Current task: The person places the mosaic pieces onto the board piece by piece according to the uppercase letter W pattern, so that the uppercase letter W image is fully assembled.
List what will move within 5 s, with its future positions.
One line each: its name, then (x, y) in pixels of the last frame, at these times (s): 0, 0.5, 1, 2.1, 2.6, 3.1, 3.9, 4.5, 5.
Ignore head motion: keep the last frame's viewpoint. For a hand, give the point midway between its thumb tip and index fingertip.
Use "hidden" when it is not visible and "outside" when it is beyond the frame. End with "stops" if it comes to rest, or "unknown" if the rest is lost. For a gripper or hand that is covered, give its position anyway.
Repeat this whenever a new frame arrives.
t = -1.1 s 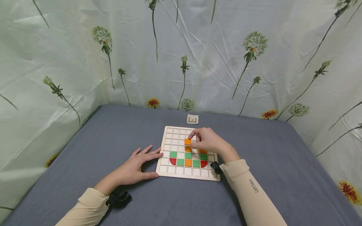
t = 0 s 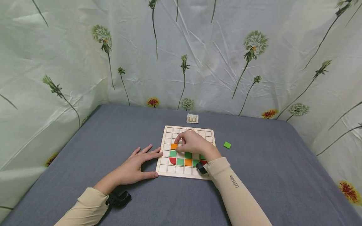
lime green square tile: (227, 145) (227, 145) (227, 145) (227, 145) (227, 145) (227, 145) (227, 144) (226, 143) (219, 139)
right hand: (174, 148) (173, 149) (176, 147) (222, 140) (229, 145) (229, 147) (229, 147) (228, 145) (221, 142)

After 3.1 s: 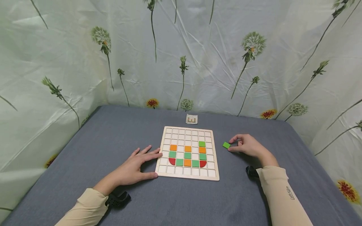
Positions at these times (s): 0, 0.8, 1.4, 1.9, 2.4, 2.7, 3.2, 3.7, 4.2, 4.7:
lime green square tile: (226, 145) (226, 145) (225, 143) (218, 139) (209, 136) (201, 136) (188, 137) (176, 140) stops
right hand: (228, 148) (228, 147) (227, 145) (220, 142) (210, 139) (202, 138) (188, 139) (177, 142) stops

